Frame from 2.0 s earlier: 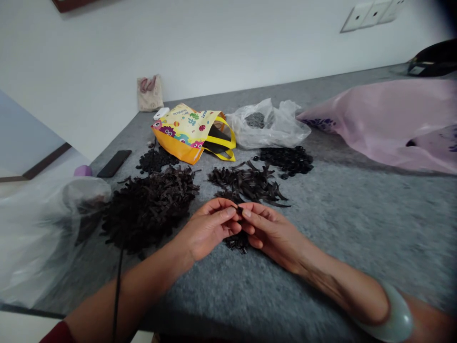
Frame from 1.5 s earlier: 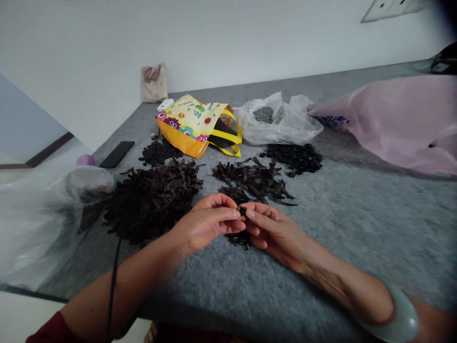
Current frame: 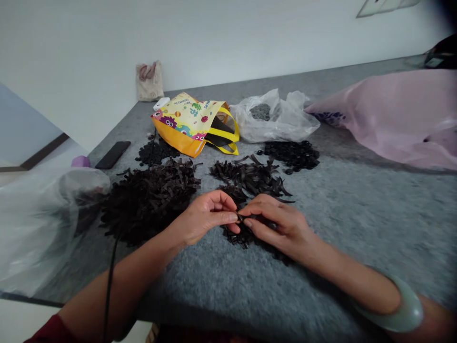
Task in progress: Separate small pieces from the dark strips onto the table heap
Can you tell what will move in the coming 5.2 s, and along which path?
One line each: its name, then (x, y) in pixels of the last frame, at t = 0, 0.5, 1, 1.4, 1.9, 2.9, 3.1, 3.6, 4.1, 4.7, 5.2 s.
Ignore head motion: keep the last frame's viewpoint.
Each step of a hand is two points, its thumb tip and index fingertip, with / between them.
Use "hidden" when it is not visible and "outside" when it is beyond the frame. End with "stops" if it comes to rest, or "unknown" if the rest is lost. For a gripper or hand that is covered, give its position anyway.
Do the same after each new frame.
left hand: (242, 217)/(233, 211) (243, 216)/(233, 210) (239, 213)/(235, 208) (240, 216)/(236, 220) (240, 218)/(232, 220) (236, 220)/(224, 219) (236, 213)/(228, 212) (240, 212)/(237, 216) (238, 210)/(237, 213) (239, 213)/(235, 212) (234, 217)/(237, 221)
right hand: (245, 221)/(237, 219) (246, 222)/(238, 218) (247, 224)/(238, 217) (247, 223)/(240, 217) (246, 223)/(243, 219) (248, 223)/(245, 218) (249, 219)/(244, 216) (243, 216)/(240, 214) (245, 215)/(242, 217) (245, 219)/(241, 210) (243, 219)/(239, 214)

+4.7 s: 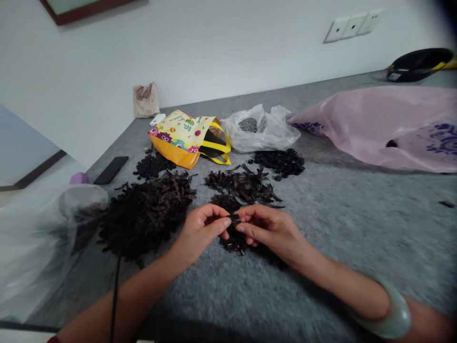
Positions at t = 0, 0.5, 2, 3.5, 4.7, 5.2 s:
left hand: (231, 220)/(228, 220) (227, 224)/(230, 228) (235, 229)/(234, 230) (166, 195)/(169, 189) (216, 220)/(223, 220) (217, 222)/(223, 223)
right hand: (236, 226)/(234, 218) (235, 226)/(232, 221) (236, 231)/(240, 230) (264, 196)/(261, 197) (234, 210)/(233, 212) (242, 214)/(235, 215)

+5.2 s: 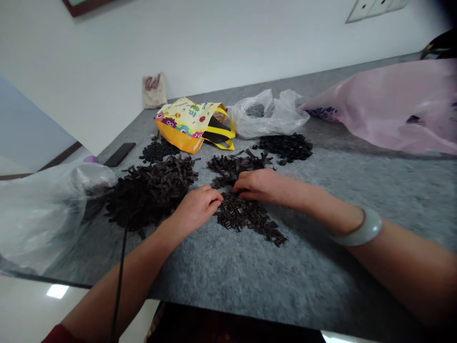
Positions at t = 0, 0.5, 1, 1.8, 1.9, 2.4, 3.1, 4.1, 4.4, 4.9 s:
left hand: (217, 201)/(223, 202) (220, 190)/(223, 190) (217, 188)/(217, 185) (220, 188)/(217, 185) (219, 189)/(218, 184) (218, 189)/(219, 181) (219, 191)/(220, 183) (221, 194)/(225, 189) stops
right hand: (242, 194)/(236, 196) (234, 186)/(232, 190) (229, 183)/(225, 181) (226, 190)/(226, 188) (226, 192)/(225, 190) (224, 187)/(230, 190) (223, 185)/(232, 189) (220, 191)/(231, 196) (221, 188)/(224, 192) (220, 189)/(228, 187)

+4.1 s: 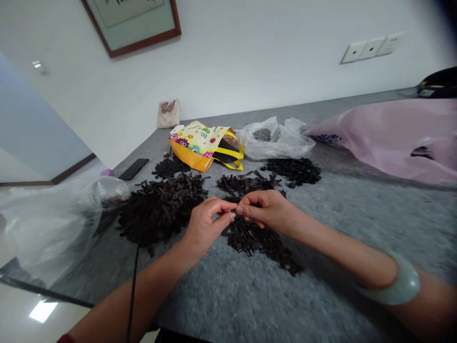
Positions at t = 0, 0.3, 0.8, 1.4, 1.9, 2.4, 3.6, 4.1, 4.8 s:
short dark strip: (236, 210) (234, 208) (235, 208) (232, 210) (230, 203) (232, 201) (229, 211) stops
left hand: (233, 215)/(237, 209) (235, 213)/(236, 207) (236, 214)/(235, 208) (232, 211)/(233, 201) (226, 209)/(227, 197) (230, 202)/(228, 202) (232, 212)/(224, 209) (230, 214)/(224, 210) (228, 214)/(228, 217)
right hand: (233, 212)/(242, 217) (234, 208)/(236, 212) (233, 210)/(239, 208) (236, 213)/(231, 210) (235, 205)/(233, 205) (234, 203)/(234, 208) (232, 213)/(229, 213) (234, 217)/(229, 216) (233, 217)/(232, 214)

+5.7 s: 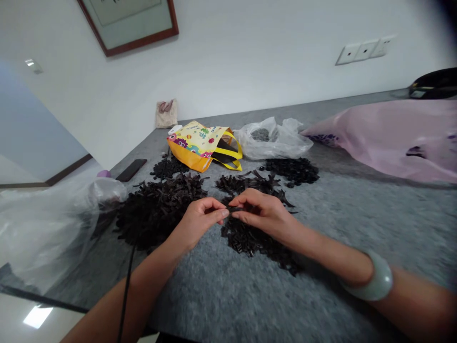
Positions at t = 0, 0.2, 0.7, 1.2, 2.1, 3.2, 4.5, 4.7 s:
short dark strip: (233, 210) (233, 212) (230, 210) (237, 217) (237, 224) (232, 215) (232, 212) (229, 214)
left hand: (230, 212)/(226, 216) (230, 213)/(225, 219) (229, 212)/(224, 218) (235, 220)/(229, 222) (234, 228)/(231, 228) (231, 217)/(229, 220) (229, 216)/(231, 210) (229, 218)/(234, 213)
right hand: (234, 214)/(229, 209) (233, 216)/(229, 211) (238, 212)/(228, 204) (237, 221)/(231, 218) (240, 227)/(235, 225) (234, 217)/(233, 218) (232, 211)/(237, 216) (233, 212)/(238, 218)

